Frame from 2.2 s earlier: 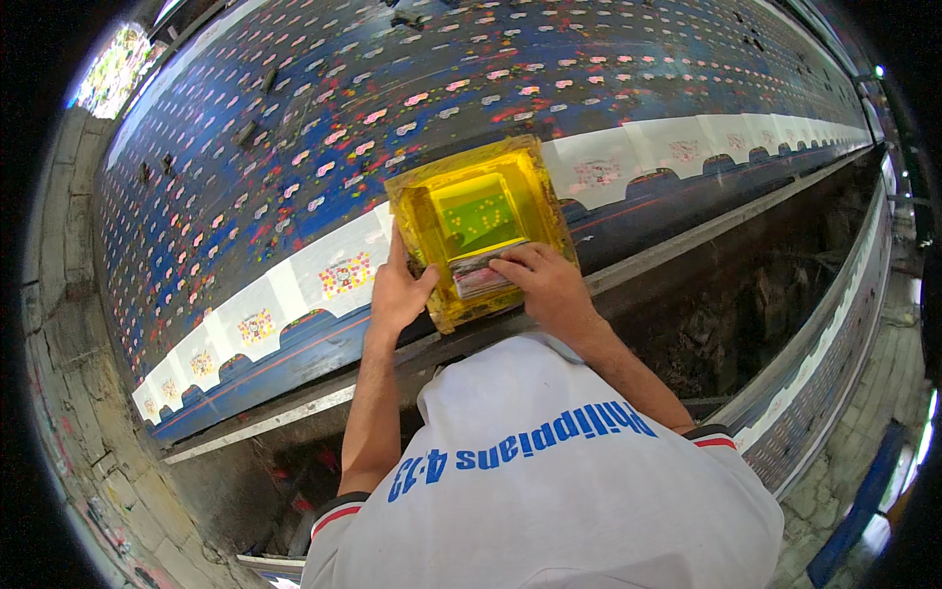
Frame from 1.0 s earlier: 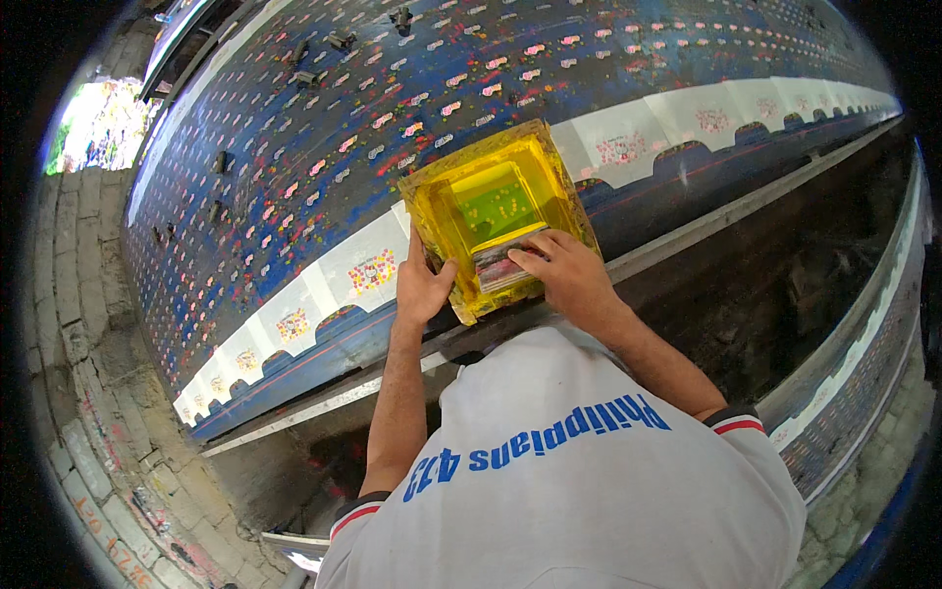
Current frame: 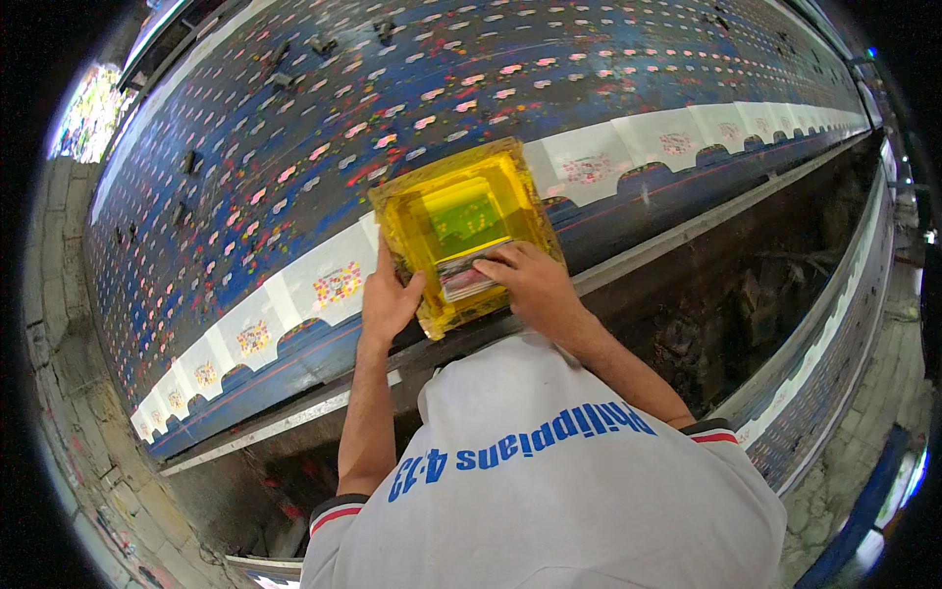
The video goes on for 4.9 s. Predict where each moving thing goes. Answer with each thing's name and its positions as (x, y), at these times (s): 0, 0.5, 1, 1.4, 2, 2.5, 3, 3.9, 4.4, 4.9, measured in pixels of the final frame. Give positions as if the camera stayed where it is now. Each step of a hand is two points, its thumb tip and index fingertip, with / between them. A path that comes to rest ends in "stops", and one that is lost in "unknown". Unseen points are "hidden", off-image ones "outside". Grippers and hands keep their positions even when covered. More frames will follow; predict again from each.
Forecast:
yellow screen printing frame: (468, 236) (576, 188) (572, 192) (579, 188) (583, 189) (665, 158) (653, 159) (662, 161) (691, 148) (726, 141)
small squeegee: (475, 272) (590, 222) (605, 220) (584, 163) (602, 218) (680, 186) (691, 181) (678, 155) (711, 173) (744, 164)
left hand: (420, 274)/(375, 229) (523, 226)/(481, 176) (531, 221)/(493, 175) (545, 220)/(497, 175) (544, 219)/(497, 174) (624, 182)/(586, 136) (628, 178)/(599, 135) (641, 182)/(602, 139) (655, 173)/(624, 127) (695, 156)/(676, 116)
right hand: (508, 285)/(482, 265) (615, 241)/(598, 216) (627, 237)/(612, 214) (604, 170)/(586, 149) (630, 231)/(609, 209) (697, 204)/(687, 181) (704, 195)/(696, 175) (697, 163)/(682, 146) (725, 183)/(715, 165) (751, 177)/(746, 161)

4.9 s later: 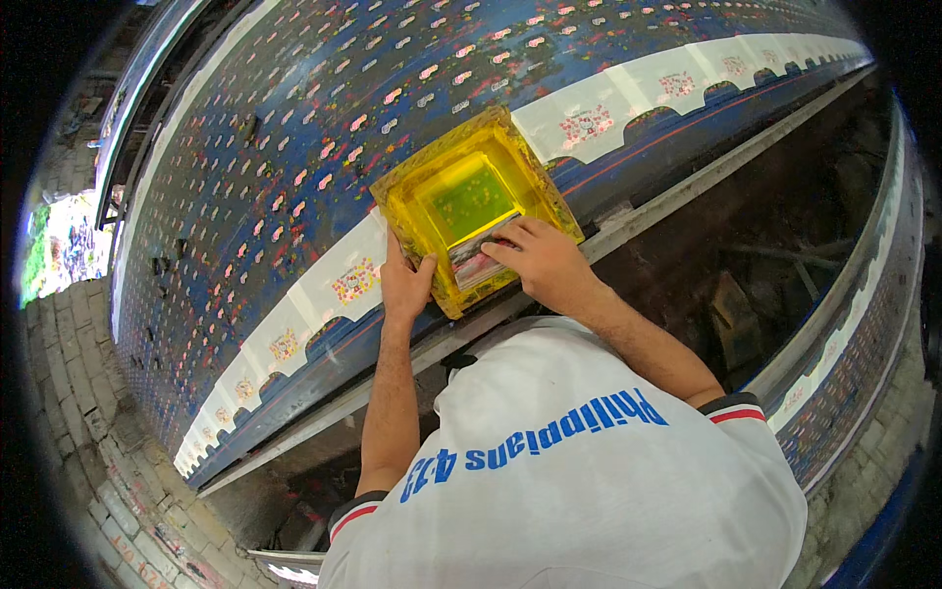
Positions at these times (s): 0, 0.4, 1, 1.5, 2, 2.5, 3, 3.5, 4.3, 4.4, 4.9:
yellow screen printing frame: (475, 211) (474, 211) (483, 210) (479, 209) (579, 146) (577, 150) (585, 147) (591, 148) (675, 101) (676, 101) (662, 108)
small squeegee: (487, 253) (486, 247) (454, 178) (492, 247) (597, 178) (612, 171) (582, 120) (612, 168) (698, 128) stops
left hand: (430, 254)/(388, 213) (431, 254)/(391, 216) (445, 251)/(395, 216) (440, 254)/(390, 218) (530, 190)/(480, 146) (542, 188)/(495, 147) (552, 183)/(499, 144) (557, 183)/(502, 147) (636, 136)/(594, 94) (637, 132)/(598, 91) (637, 133)/(601, 95)
right hand: (516, 263)/(489, 247) (513, 255)/(490, 239) (477, 178)/(453, 164) (523, 249)/(493, 235) (626, 192)/(601, 172) (638, 183)/(619, 166) (609, 118)/(584, 104) (643, 174)/(617, 156) (718, 146)/(703, 123) stops

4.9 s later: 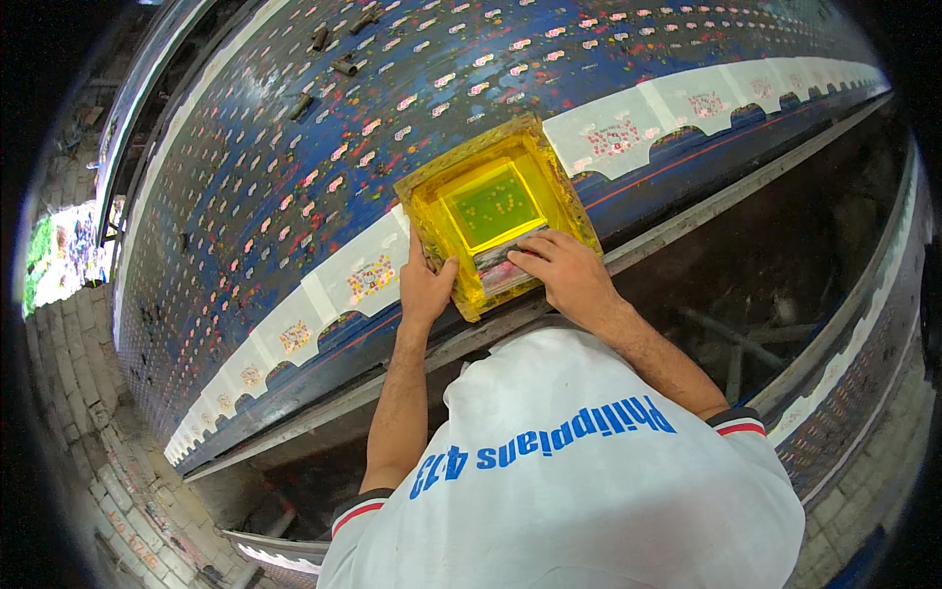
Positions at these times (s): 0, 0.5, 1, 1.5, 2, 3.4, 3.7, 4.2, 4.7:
yellow screen printing frame: (497, 216) (502, 215) (503, 216) (597, 161) (603, 162) (615, 159) (659, 137) (703, 121) (693, 125)
small squeegee: (509, 262) (477, 186) (512, 254) (614, 198) (633, 192) (638, 189) (677, 172) (723, 151) (724, 146)
left hand: (451, 259)/(416, 218) (463, 256)/(415, 217) (462, 255)/(411, 218) (547, 204)/(495, 157) (564, 196)/(520, 150) (578, 193)/(523, 151) (615, 173)/(565, 123) (665, 147)/(629, 99) (668, 149)/(630, 102)
right hand: (543, 276)/(515, 254) (503, 185)/(476, 173) (545, 260)/(516, 246) (643, 214)/(620, 193) (659, 210)/(636, 187) (666, 200)/(643, 183) (704, 186)/(684, 166) (741, 168)/(726, 146) (740, 158)/(727, 139)

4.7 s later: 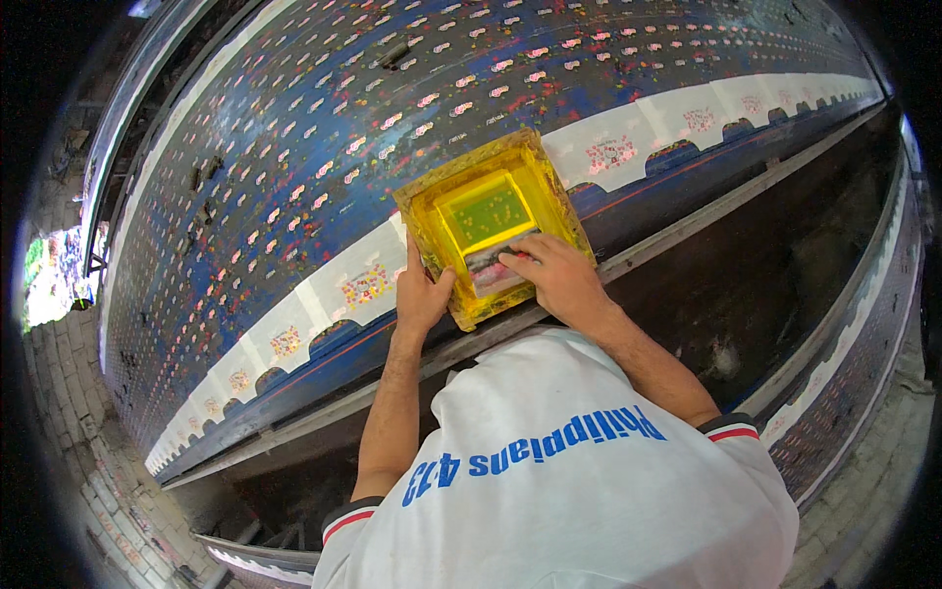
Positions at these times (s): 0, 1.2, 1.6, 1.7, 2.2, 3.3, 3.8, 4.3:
yellow screen printing frame: (493, 228) (533, 208) (611, 170) (611, 170) (601, 176) (618, 166) (697, 135) (681, 139)
small squeegee: (502, 265) (543, 245) (627, 201) (626, 204) (627, 200) (635, 195) (716, 160) (718, 158)
left hand: (449, 268)/(406, 223) (486, 253)/(436, 206) (563, 210)/(518, 163) (561, 208)/(522, 159) (562, 212)/(520, 162) (573, 205)/(525, 158) (661, 164)/(624, 119) (658, 161)/(625, 119)
right hand: (532, 273)/(507, 255) (576, 256)/(548, 239) (652, 215)/(632, 197) (650, 219)/(631, 200) (652, 217)/(633, 197) (663, 208)/(641, 192) (734, 174)/(720, 158) (731, 170)/(719, 155)

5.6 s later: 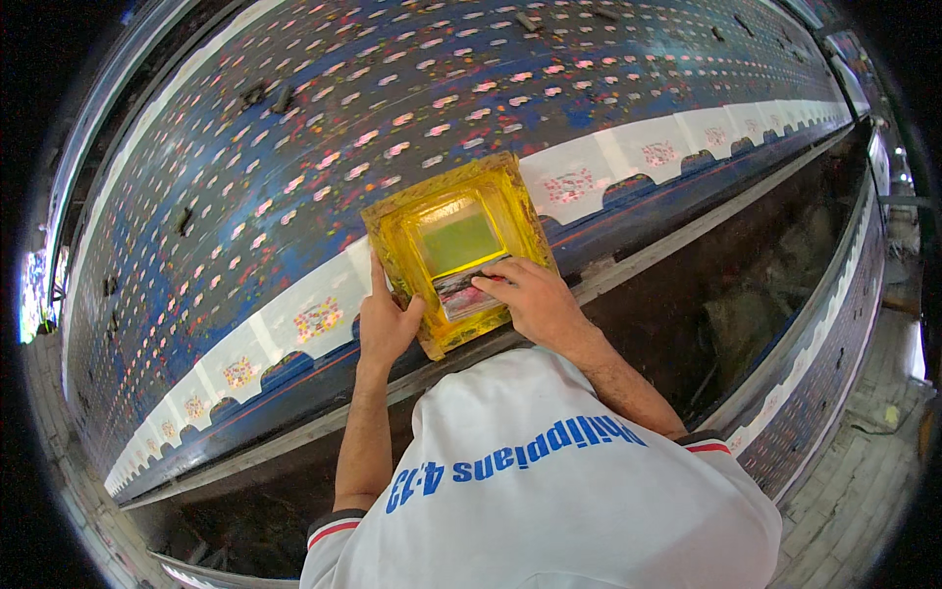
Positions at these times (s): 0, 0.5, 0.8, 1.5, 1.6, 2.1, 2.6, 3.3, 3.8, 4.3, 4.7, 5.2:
yellow screen printing frame: (461, 253) (570, 203) (551, 208) (557, 204) (560, 203) (566, 206) (629, 176) (633, 174) (639, 171) (648, 172) (647, 172) (704, 149)
small squeegee: (473, 290) (585, 237) (585, 237) (565, 193) (558, 176) (584, 233) (646, 205) (672, 193) (673, 194) (652, 142) (672, 193) (720, 171)
left hand: (417, 297)/(367, 247) (520, 243)/(480, 191) (512, 243)/(473, 193) (519, 238)/(476, 191) (522, 238)/(477, 192) (528, 239)/(479, 195) (586, 208)/(547, 157) (609, 198)/(578, 153) (615, 196)/(579, 152) (623, 194)/(585, 153) (621, 196)/(579, 155) (674, 171)/(647, 126)
right hand: (508, 297)/(480, 283) (612, 249)/(592, 231) (606, 255)/(590, 234) (586, 197)/(564, 181) (576, 177)/(556, 162) (612, 243)/(591, 227) (669, 217)/(651, 199) (687, 206)/(674, 188) (688, 204)/(676, 188) (666, 145)/(651, 131) (691, 205)/(676, 189) (733, 183)/(723, 167)

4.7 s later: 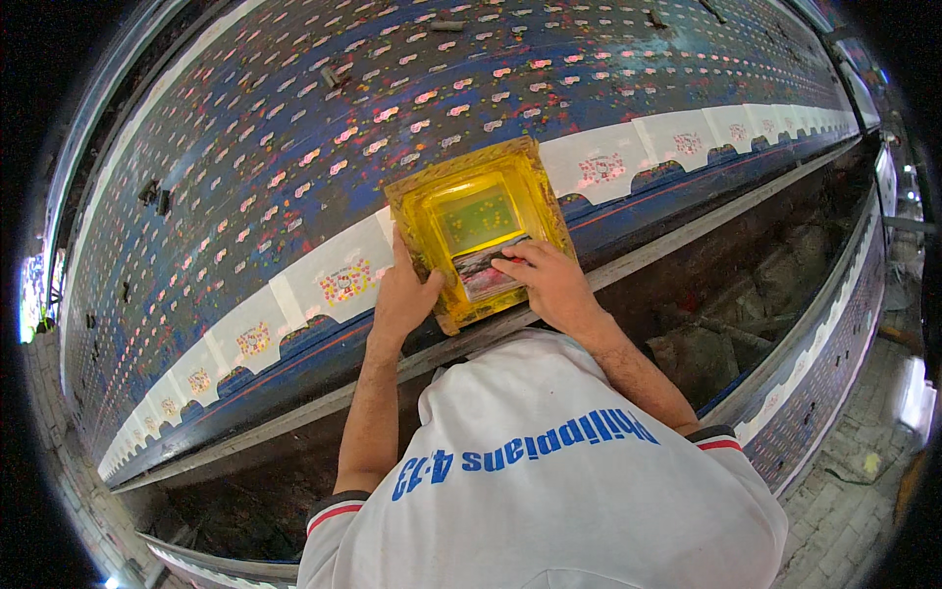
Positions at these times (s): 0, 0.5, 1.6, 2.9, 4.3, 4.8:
yellow screen printing frame: (481, 234) (578, 190) (588, 186) (676, 157) (675, 159) (700, 149)
small squeegee: (493, 268) (593, 223) (597, 177) (692, 184) (689, 164) (714, 177)
left hand: (434, 271)/(388, 227) (525, 227)/(483, 173) (552, 216)/(509, 166) (639, 182)/(604, 134) (655, 182)/(618, 138) (672, 174)/(639, 128)
right hand: (528, 279)/(498, 262) (618, 237)/(599, 217) (620, 189)/(600, 171) (707, 198)/(698, 181) (706, 170)/(692, 158) (730, 187)/(718, 172)

